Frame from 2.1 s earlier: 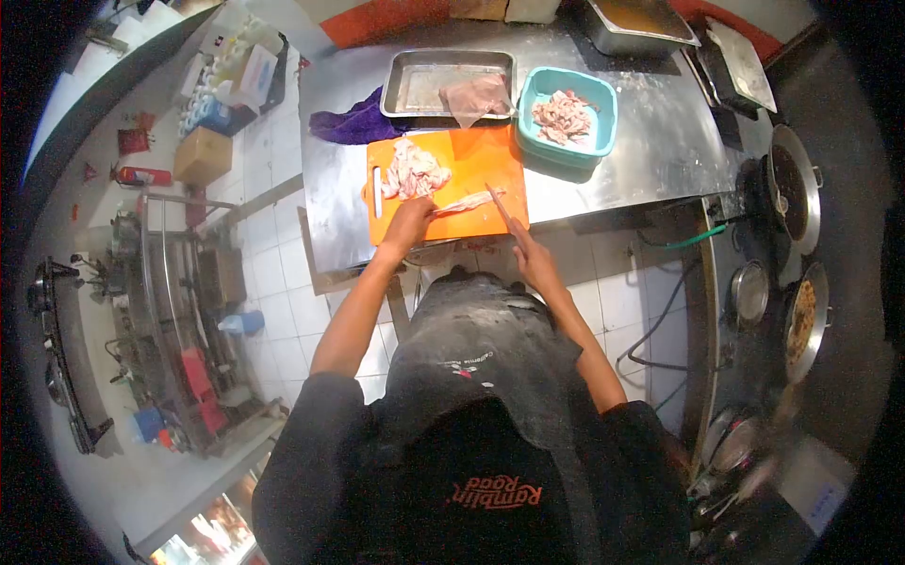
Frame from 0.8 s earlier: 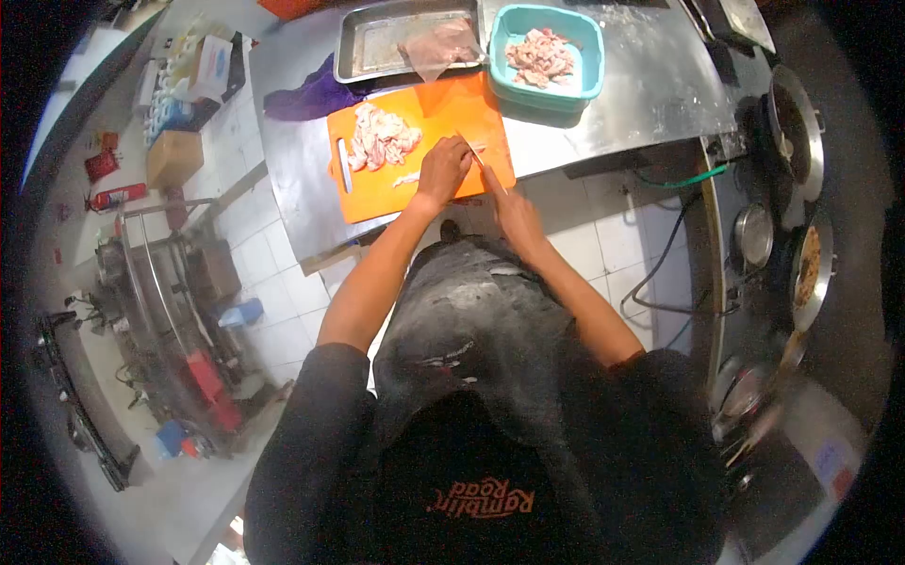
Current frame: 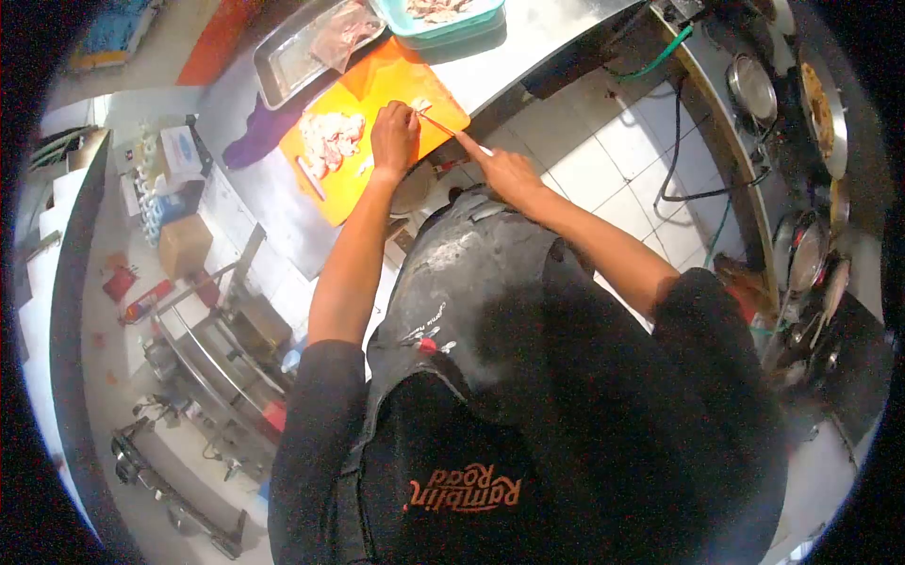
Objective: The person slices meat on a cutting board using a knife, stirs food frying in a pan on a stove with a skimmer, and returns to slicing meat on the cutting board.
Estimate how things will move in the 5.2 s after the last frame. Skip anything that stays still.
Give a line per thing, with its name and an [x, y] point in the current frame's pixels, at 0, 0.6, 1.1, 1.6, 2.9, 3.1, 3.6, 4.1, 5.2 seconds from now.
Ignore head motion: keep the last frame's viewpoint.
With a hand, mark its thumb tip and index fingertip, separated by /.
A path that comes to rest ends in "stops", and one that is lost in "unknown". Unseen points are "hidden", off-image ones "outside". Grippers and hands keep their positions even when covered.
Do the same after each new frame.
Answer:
kitchen knife with pink handle: [450, 131] [429, 133] [402, 122] [404, 124] [416, 150] [390, 130] [404, 140] [400, 158] [384, 139]
left hand: [415, 115]/[411, 113] [405, 128]/[402, 124] [405, 128]/[402, 125] [401, 128]/[400, 126] [390, 139]/[387, 133] [392, 142]/[390, 134] [392, 143]/[390, 136] [383, 152]/[378, 145] [386, 150]/[383, 144]
right hand: [488, 167]/[460, 133] [463, 164]/[439, 128] [436, 156]/[410, 120] [440, 160]/[414, 125] [440, 182]/[421, 150] [420, 163]/[399, 131] [430, 177]/[412, 144] [424, 193]/[412, 160] [410, 172]/[390, 140]

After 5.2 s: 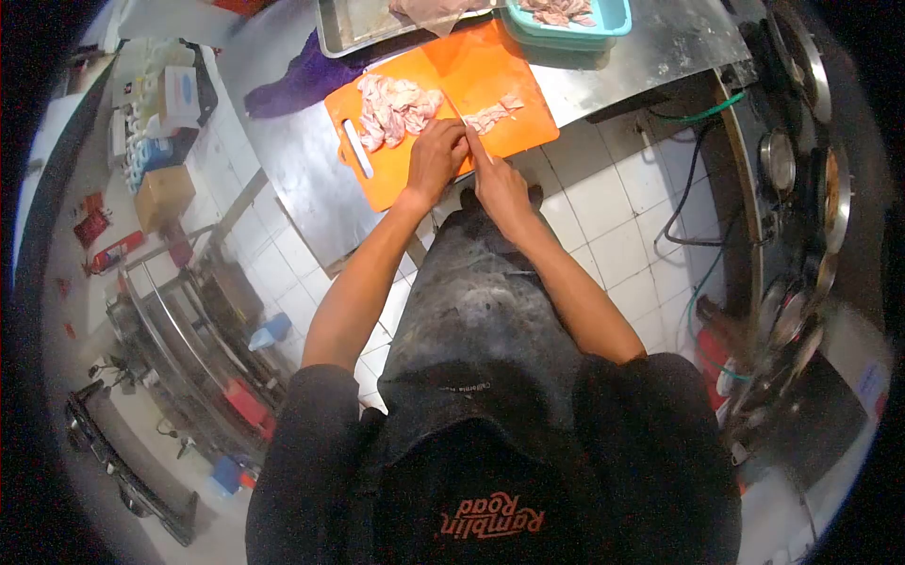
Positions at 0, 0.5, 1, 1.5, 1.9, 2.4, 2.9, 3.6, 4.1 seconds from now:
kitchen knife with pink handle: [465, 127] [477, 143] [493, 146] [458, 145] [457, 144] [512, 128] [557, 118] [650, 123] [673, 99]
strip of raw meat: [478, 120] [482, 122] [460, 134] [459, 135] [460, 133] [439, 148] [503, 108] outside hidden
left hand: [467, 140]/[466, 132] [467, 141]/[465, 136] [453, 150]/[449, 141] [451, 149]/[451, 144] [450, 147]/[450, 142] [428, 158]/[419, 144] [497, 109]/[500, 92] outside [454, 79]/[451, 69]
right hand: [484, 171]/[475, 130] [494, 190]/[491, 149] [504, 190]/[504, 149] [474, 188]/[467, 148] [483, 189]/[470, 147] [528, 177]/[527, 139] [565, 173]/[573, 138] [653, 168]/[661, 135] [679, 142]/[685, 111]

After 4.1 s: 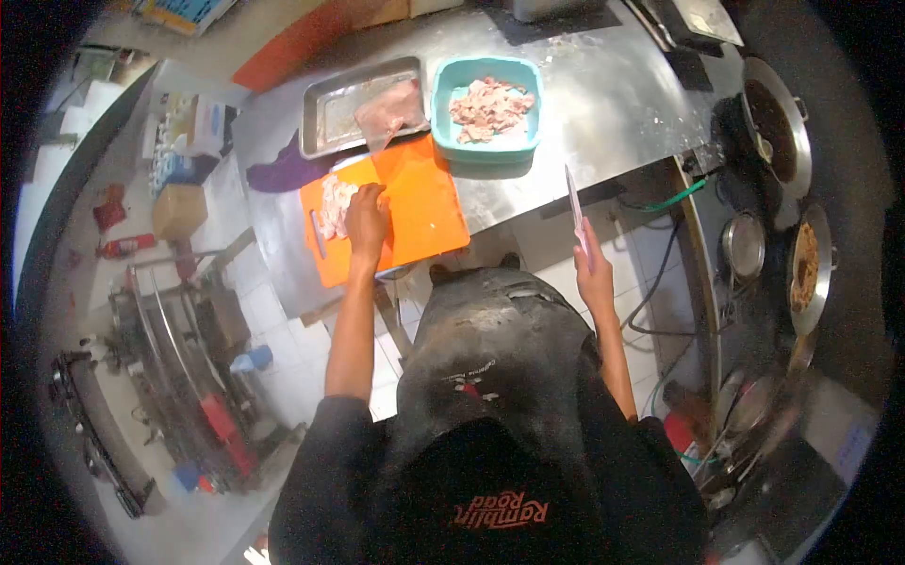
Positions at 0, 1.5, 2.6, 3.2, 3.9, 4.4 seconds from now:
kitchen knife with pink handle: [575, 208] [437, 215] [463, 195] [446, 222] [443, 216] [443, 209]
second strip of raw meat: hidden [411, 212] [397, 199] [425, 220] [418, 220] [412, 217]
left hand: [383, 193]/[382, 184] [411, 218]/[404, 203] [383, 202]/[385, 197] [417, 232]/[414, 215] [410, 225]/[395, 217] [397, 212]/[391, 208]
right hand: [577, 249]/[587, 218] [465, 246]/[454, 219] [482, 231]/[479, 203] [469, 254]/[462, 228] [467, 246]/[459, 219] [466, 240]/[459, 212]

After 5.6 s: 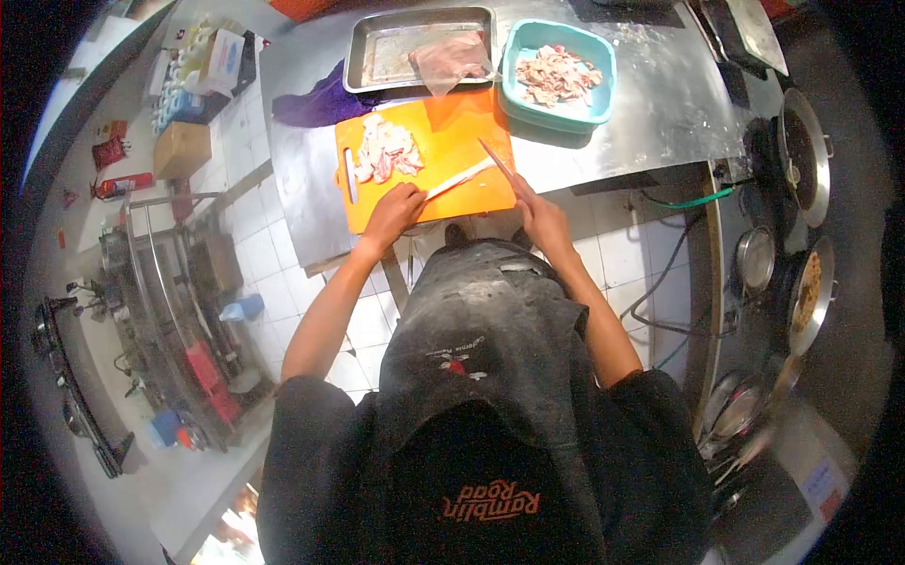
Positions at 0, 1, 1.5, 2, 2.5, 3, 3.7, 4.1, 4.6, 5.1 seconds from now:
kitchen knife with pink handle: [501, 167] [492, 191] [492, 193] [497, 204] [478, 203] [470, 194] [465, 185] [486, 224] [460, 203] [451, 185]
second strip of raw meat: [458, 178] [462, 178] [465, 176] [480, 169] [470, 172] [469, 174] stops
left hand: [424, 205]/[423, 199] [477, 178]/[475, 173] [475, 178]/[475, 173] [473, 180]/[470, 175] [461, 187]/[460, 183] [459, 186]/[458, 180] [459, 187]/[459, 181] [455, 187]/[454, 181] [446, 192]/[445, 186] [446, 192]/[447, 185]
right hand: [519, 204]/[518, 173] [513, 232]/[505, 195] [511, 242]/[502, 200] [523, 259]/[514, 220] [494, 246]/[489, 209] [483, 240]/[479, 202] [481, 231]/[476, 192] [502, 280]/[499, 238] [475, 254]/[471, 213] [465, 230]/[460, 190]

